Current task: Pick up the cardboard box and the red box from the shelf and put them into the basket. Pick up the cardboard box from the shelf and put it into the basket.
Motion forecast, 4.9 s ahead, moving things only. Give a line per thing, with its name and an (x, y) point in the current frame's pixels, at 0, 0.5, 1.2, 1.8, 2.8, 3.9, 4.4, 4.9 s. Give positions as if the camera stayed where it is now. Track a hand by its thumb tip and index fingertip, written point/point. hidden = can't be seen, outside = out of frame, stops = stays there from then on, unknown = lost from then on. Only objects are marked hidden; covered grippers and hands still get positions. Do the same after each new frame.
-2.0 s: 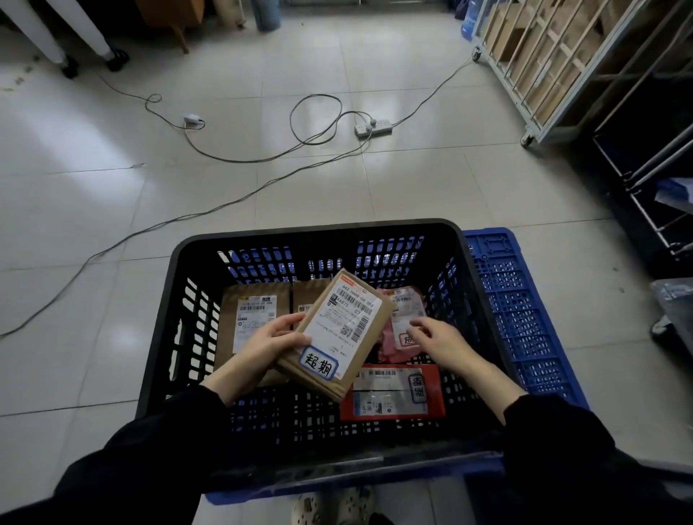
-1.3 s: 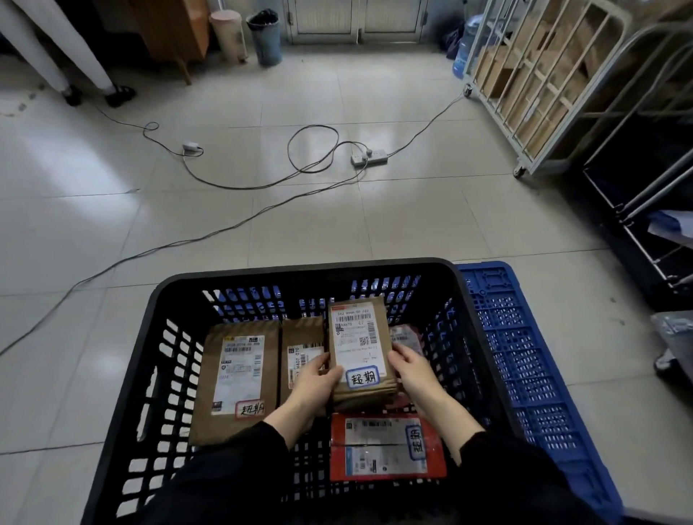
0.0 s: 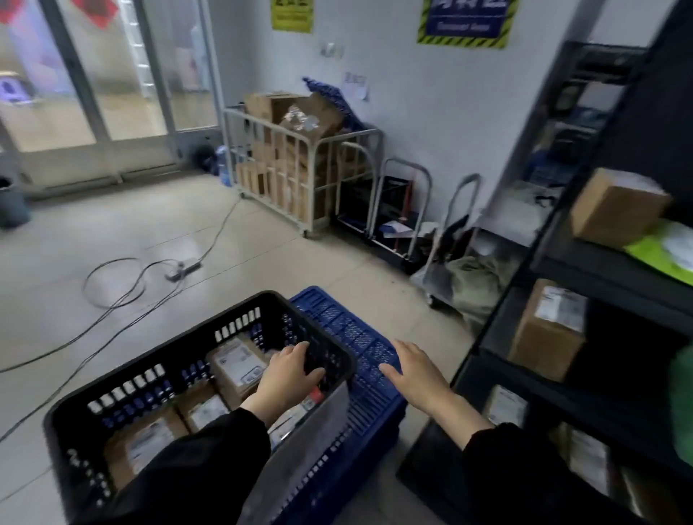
left hand: (323, 366)/(305, 338) (550, 449)/(523, 395) outside outside outside outside outside outside
right hand: (378, 360)/(390, 335) (673, 503)/(692, 463) unknown

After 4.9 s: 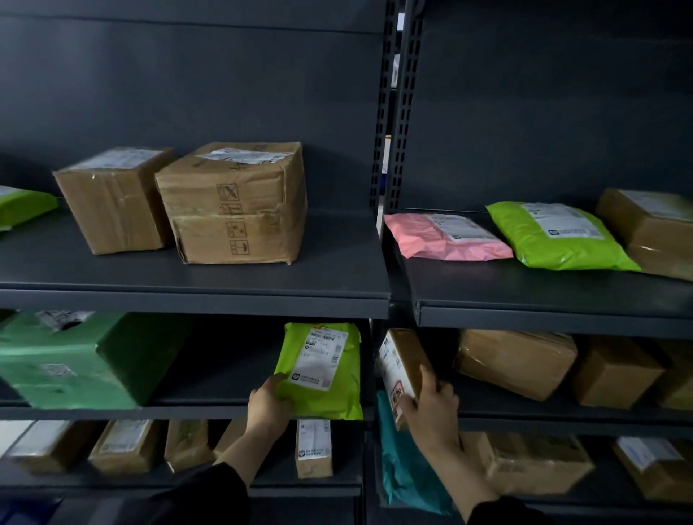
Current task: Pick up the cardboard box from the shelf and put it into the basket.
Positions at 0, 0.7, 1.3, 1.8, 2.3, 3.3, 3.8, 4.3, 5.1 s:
narrow cardboard box with red-bordered sticker: (406, 375) (405, 402) (472, 424) (440, 369) (440, 365) (438, 410) (421, 408) (409, 393) (527, 432)
large taped cardboard box: (516, 362) (516, 362) (516, 362) (516, 362) (528, 364) (543, 394) (529, 391) (511, 384) (541, 386)
left hand: (280, 405)/(280, 374) (318, 422)/(304, 395) (466, 449)/(461, 449) (442, 387)/(440, 391) (432, 358)/(426, 353) (430, 424)/(421, 412) (413, 426)/(404, 418) (396, 411)/(400, 400) (526, 470)/(533, 464)
right hand: (404, 388)/(425, 358) (414, 423)/(425, 405) (493, 455)/(494, 434) (586, 393)/(577, 382) (557, 369)/(565, 355) (578, 400)/(576, 389) (564, 399)/(562, 389) (550, 399)/(567, 386) (690, 465)/(685, 429)

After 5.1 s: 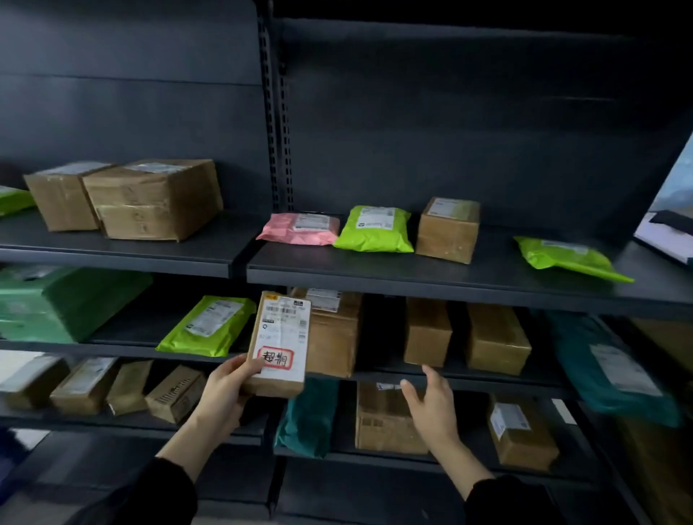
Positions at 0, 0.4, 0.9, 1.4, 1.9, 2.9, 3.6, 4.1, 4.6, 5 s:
narrow cardboard box with red-bordered sticker: (278, 343) (384, 393) (386, 369) (380, 369) (382, 373) (381, 369) (429, 346) (450, 347) (482, 359) (485, 353)
wider cardboard box with red-bordered sticker: (497, 339) (497, 339) (497, 339) (497, 339) (497, 339) (497, 339) (499, 338) (506, 347) (522, 360) (524, 353)
left hand: (263, 361)/(268, 358) (373, 411)/(376, 411) (381, 385)/(381, 383) (372, 383)/(372, 380) (373, 386)/(376, 384) (373, 385)/(374, 384) (420, 358)/(417, 357) (445, 359)/(440, 358) (475, 370)/(465, 364) (477, 366)/(470, 358)
right hand: (405, 380)/(425, 362) (455, 382)/(469, 365) (428, 335)/(456, 323) (411, 343)/(449, 326) (420, 402)/(417, 357) (407, 353)/(445, 340) (483, 341)/(521, 328) (494, 354)/(529, 343) (555, 362)/(546, 381) (514, 360)/(543, 341)

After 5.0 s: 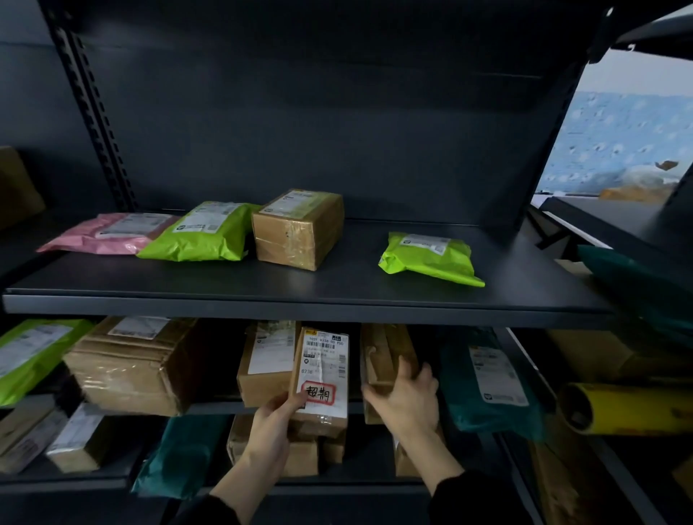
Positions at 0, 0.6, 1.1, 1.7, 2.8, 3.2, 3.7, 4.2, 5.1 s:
narrow cardboard box with red-bordered sticker: (322, 380) (328, 383) (340, 388) (308, 427) hidden hidden hidden hidden hidden
wider cardboard box with red-bordered sticker: (388, 368) (395, 386) (403, 394) (382, 413) hidden hidden hidden hidden hidden
left hand: (308, 397)/(305, 387) (313, 401)/(312, 392) (327, 402)/(327, 394) (291, 450)/(296, 443) unknown
right hand: (363, 382)/(404, 354) (414, 401)/(414, 401) (424, 410)/(426, 408) (414, 442)/(414, 427) unknown

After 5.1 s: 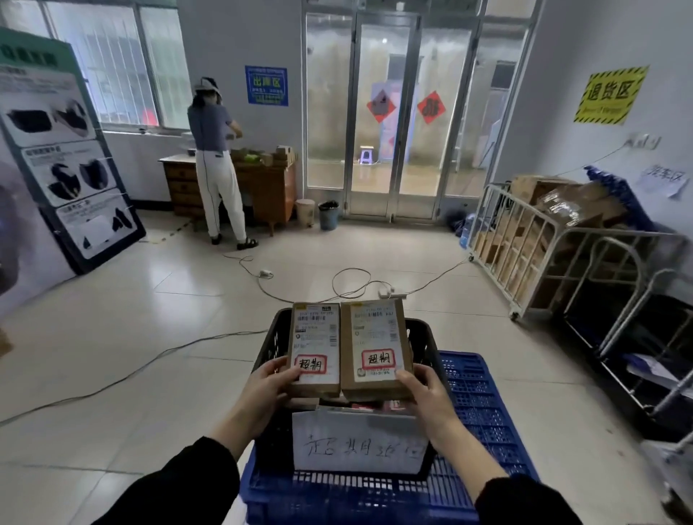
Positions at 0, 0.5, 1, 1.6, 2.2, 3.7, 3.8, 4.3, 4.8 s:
narrow cardboard box with red-bordered sticker: (315, 349) (306, 317) (294, 318) (299, 352) (301, 357) (301, 346) (301, 346) hidden hidden
wider cardboard box with red-bordered sticker: (376, 349) (349, 310) (330, 312) (331, 341) (334, 346) (334, 341) (334, 341) hidden hidden
left hand: (300, 371)/(297, 360) (295, 338)/(292, 334) (284, 338)/(283, 336) (288, 362)/(283, 366) (290, 371)/(286, 368) (418, 364)/(415, 339) (445, 381)/(442, 352) outside unknown
right hand: (391, 372)/(398, 367) (363, 333)/(372, 334) (347, 334)/(352, 336) (339, 358)/(346, 368) (344, 367)/(350, 369) (453, 388)/(479, 371) (485, 418)/(516, 402) outside unknown

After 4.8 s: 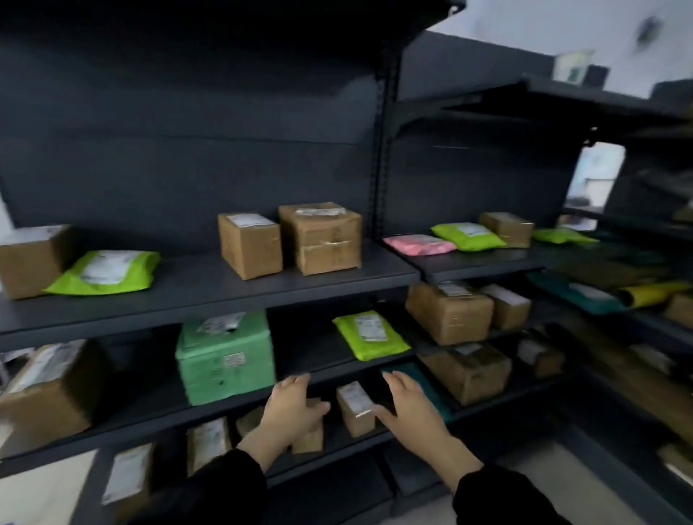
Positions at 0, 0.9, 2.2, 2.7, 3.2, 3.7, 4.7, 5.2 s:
left hand: (327, 399)/(306, 369) (529, 345)/(513, 326) (606, 298)/(589, 290) (591, 293)/(572, 286) (580, 305)/(557, 301) (582, 306)/(559, 300) (591, 353)/(568, 344) (557, 377)/(538, 365)
right hand: (373, 399)/(384, 364) (573, 351)/(589, 336) (643, 302)/(646, 294) (616, 291)/(614, 285) (600, 302)/(598, 301) (599, 300)/(596, 298) (606, 341)/(604, 334) (550, 356)/(553, 346)

